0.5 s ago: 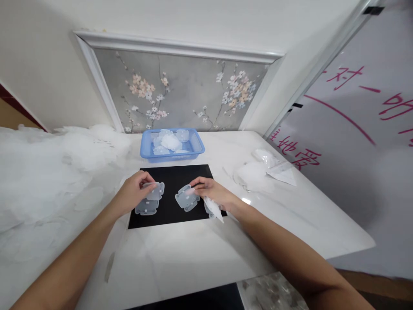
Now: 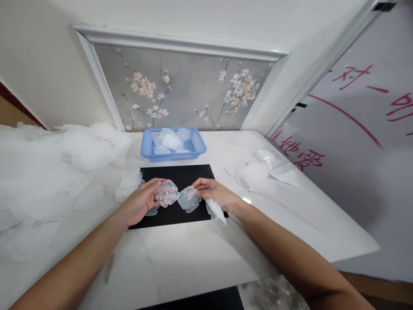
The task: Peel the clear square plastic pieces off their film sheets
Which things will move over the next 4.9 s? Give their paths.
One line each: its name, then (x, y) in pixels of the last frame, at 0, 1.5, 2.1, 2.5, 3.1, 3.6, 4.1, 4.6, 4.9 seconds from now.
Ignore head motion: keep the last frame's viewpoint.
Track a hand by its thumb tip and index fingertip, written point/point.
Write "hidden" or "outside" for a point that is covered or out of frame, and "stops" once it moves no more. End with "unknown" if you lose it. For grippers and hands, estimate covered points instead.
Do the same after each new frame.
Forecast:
stack of clear plastic pieces: (216, 209) (217, 207) (209, 200) (208, 205) (206, 214) (213, 211) (213, 199) (165, 145) (169, 144)
clear square plastic piece: (167, 193) (186, 199) hidden hidden hidden hidden hidden hidden hidden
clear square plastic piece: (152, 210) (151, 206) (167, 200) (170, 201) (180, 194) (182, 196) (178, 191) hidden hidden
small bunch of clear plastic pieces: (129, 184) (129, 184) (129, 184) (129, 184) (129, 184) (132, 187) (150, 200) (148, 208) (149, 205)
left hand: (163, 179)/(168, 182) (155, 202)/(154, 201) (161, 178)/(171, 185) (159, 177)/(173, 185) (177, 198)/(176, 189) (129, 178)/(128, 172) (160, 185)/(159, 184) (161, 198)/(161, 188) (164, 192)/(166, 185)
right hand: (196, 196)/(193, 190) (194, 192)/(191, 188) (196, 181)/(197, 187) (183, 206)/(177, 200) (187, 192)/(187, 192) (190, 194)/(187, 192) (190, 182)/(191, 182) (158, 138)/(162, 140) (174, 194)/(173, 187)

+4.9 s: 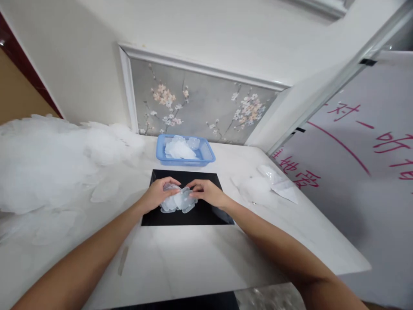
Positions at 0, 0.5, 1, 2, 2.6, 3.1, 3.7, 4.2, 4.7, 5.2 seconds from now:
small bunch of clear plastic pieces: (172, 199) (179, 196) (182, 192) (186, 202) (181, 202) (183, 192) (189, 190) hidden hidden hidden
clear square plastic piece: (187, 200) (201, 195) (204, 194) (218, 202) hidden hidden hidden hidden hidden hidden
clear square plastic piece: hidden hidden hidden (193, 194) (202, 199) (203, 201) hidden hidden hidden hidden
stack of clear plastic pieces: hidden hidden hidden hidden (222, 204) (221, 203) (222, 202) (224, 209) (218, 205) (209, 214)
clear square plastic piece: hidden hidden hidden hidden hidden hidden (189, 191) (195, 197) (205, 197) hidden
clear square plastic piece: hidden hidden hidden hidden hidden hidden hidden (176, 193) (176, 192) (184, 199)
left hand: (180, 192)/(180, 186) (178, 196)/(179, 186) (184, 187)/(179, 183) (189, 194)/(187, 188) (178, 202)/(180, 185) (181, 184)/(178, 186) (185, 191)/(183, 185) (178, 178)/(180, 177) (167, 170)/(179, 177) (173, 171)/(188, 178)
right hand: (188, 195)/(186, 188) (209, 193)/(205, 188) (210, 190)/(211, 192) (205, 187)/(199, 187) (207, 186)/(206, 195) (208, 186)/(205, 191) (215, 188)/(209, 187) (203, 189)/(201, 193) (205, 189)/(209, 189) (192, 199)/(190, 196)

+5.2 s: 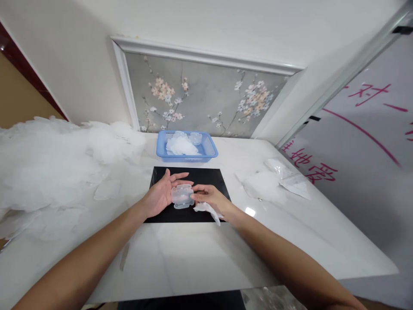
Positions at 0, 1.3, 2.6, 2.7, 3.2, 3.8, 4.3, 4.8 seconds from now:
stack of clear plastic pieces: (209, 211) (181, 142) hidden hidden hidden hidden hidden hidden
clump of translucent plastic pieces: hidden hidden hidden hidden (91, 146) (100, 149) (155, 188) (156, 192)
left hand: (170, 168)/(187, 174) (196, 298)/(219, 272) (183, 240)/(199, 227) (135, 199)/(149, 183) (112, 143)/(92, 116) (103, 149)/(106, 142) (141, 201)/(151, 184) (150, 203)/(156, 190)
right hand: (191, 196)/(189, 193) (181, 133)/(182, 134) unknown

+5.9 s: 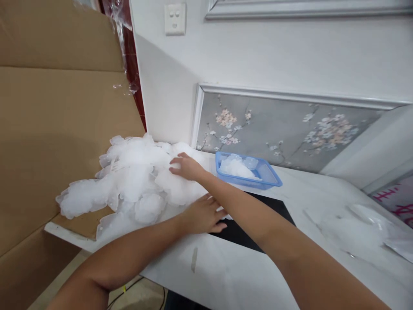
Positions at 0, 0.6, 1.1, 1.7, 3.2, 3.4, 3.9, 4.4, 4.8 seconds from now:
clump of translucent plastic pieces: (218, 213) (220, 200) (219, 193) (221, 183) stops
clear square plastic piece: hidden hidden hidden (268, 202) (269, 203) (270, 203) (269, 203) (277, 200) (278, 200)
left hand: (226, 226)/(229, 212) (226, 240)/(234, 224) (216, 225)/(227, 216) (248, 202)/(255, 187) (259, 198)/(256, 191) (261, 197)/(256, 190) (259, 197)/(256, 192) (239, 201)/(244, 195) (231, 208)/(237, 205)
right hand: (170, 170)/(170, 164) (118, 220)/(117, 216) (124, 214)/(121, 208) (272, 201)/(268, 191) (283, 210)/(280, 194) (282, 210)/(279, 195) (281, 211)/(277, 196) (288, 194)/(283, 197) (289, 194)/(284, 195)

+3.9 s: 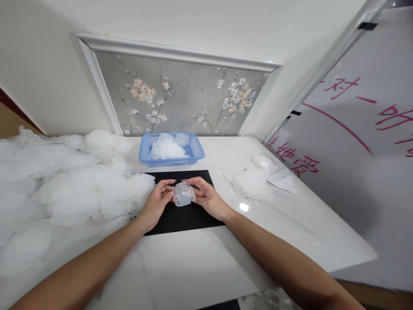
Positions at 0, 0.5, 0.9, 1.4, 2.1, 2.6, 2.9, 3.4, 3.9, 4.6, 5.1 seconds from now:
clear square plastic piece: (183, 194) (191, 187) (191, 186) (192, 185) (192, 185) (200, 181) hidden hidden hidden hidden hidden
clear square plastic piece: hidden hidden (156, 200) (172, 196) (174, 196) (175, 196) (175, 200) hidden hidden hidden hidden
stack of clear plastic pieces: hidden hidden hidden hidden hidden hidden hidden (194, 192) (194, 190) (197, 185) (205, 184)
clear square plastic piece: hidden hidden hidden hidden hidden hidden hidden hidden (152, 200) (175, 191) (174, 188)
left hand: (175, 190)/(175, 183) (163, 197)/(169, 188) (152, 210)/(158, 204) (173, 188)/(173, 190) (162, 179)/(175, 182) (162, 178)/(176, 182) (167, 179)/(178, 182) (156, 207)/(159, 190) (159, 191)/(153, 193) (174, 188)/(172, 184) (171, 190)/(169, 186)
right hand: (190, 200)/(189, 184) (197, 180)/(197, 182) (198, 179)/(197, 179) (198, 180)/(199, 178) (198, 181)/(198, 180) (205, 178)/(196, 176) (178, 208)/(169, 205) (195, 183)/(190, 179) (198, 182)/(193, 179) (205, 174)/(202, 182) (218, 164)/(214, 182)

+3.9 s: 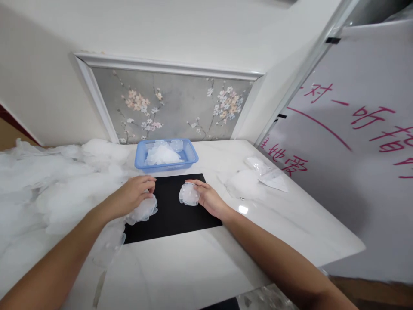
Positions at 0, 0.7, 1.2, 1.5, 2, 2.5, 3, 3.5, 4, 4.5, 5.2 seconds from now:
stack of clear plastic pieces: (189, 194) (192, 189) (199, 187) (198, 189) (196, 204) (197, 198) (199, 206) (198, 206) (193, 217) (199, 210) (198, 206)
clear square plastic piece: (148, 205) (171, 196) (170, 193) (168, 200) (168, 203) (167, 204) (169, 204) (170, 204) (175, 202) (178, 201) (181, 198)
clear square plastic piece: hidden hidden hidden hidden hidden hidden hidden hidden hidden (147, 210) (154, 204)
left hand: (155, 196)/(149, 198) (169, 193)/(167, 189) (166, 194)/(164, 191) (166, 199)/(167, 188) (157, 205)/(168, 181) (156, 206)/(168, 182) (158, 207)/(170, 183) (157, 206)/(170, 184) (162, 205)/(174, 182) (150, 205)/(151, 207) (160, 194)/(157, 199)
right hand: (192, 185)/(188, 183) (198, 177)/(197, 185) (210, 167)/(208, 185) (208, 169)/(204, 186) (187, 188)/(190, 192) (191, 195)/(183, 186) (189, 194)/(201, 197) (188, 200)/(188, 194) (181, 199)/(182, 202) (186, 196)/(181, 192) (187, 192)/(184, 188)

